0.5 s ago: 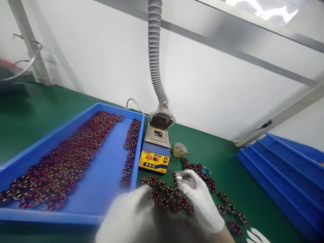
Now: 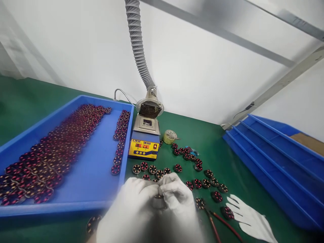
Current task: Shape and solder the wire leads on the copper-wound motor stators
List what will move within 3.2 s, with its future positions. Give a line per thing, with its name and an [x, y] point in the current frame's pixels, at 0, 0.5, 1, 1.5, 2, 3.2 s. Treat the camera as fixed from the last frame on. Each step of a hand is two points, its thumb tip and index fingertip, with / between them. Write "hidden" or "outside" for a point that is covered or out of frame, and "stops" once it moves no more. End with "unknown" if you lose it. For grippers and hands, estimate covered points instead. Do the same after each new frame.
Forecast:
copper-wound motor stator: [159, 199] [157, 192] [155, 193] [151, 192] [155, 194] [160, 196]
left hand: [153, 201]/[161, 195] [152, 194]/[159, 185] [147, 201]/[155, 179] [151, 187]/[153, 181] [153, 205]/[158, 185] [141, 169]/[144, 168]
right hand: [166, 192]/[162, 194] [159, 191]/[154, 176] [163, 189]/[152, 182] [159, 190]/[151, 179] [162, 184]/[150, 183] [153, 202]/[162, 197]

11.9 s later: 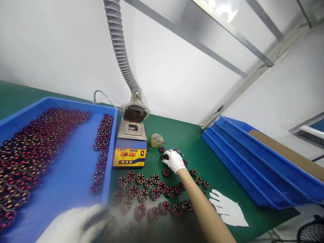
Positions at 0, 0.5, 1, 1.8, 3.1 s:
red copper-wound motor stator: [165, 158] [166, 167] [144, 213] [138, 207] [141, 202]
right hand: [162, 158]/[164, 155] [168, 171]/[169, 157] [149, 203]/[146, 203] [147, 200]/[134, 190] [151, 193]/[138, 190]

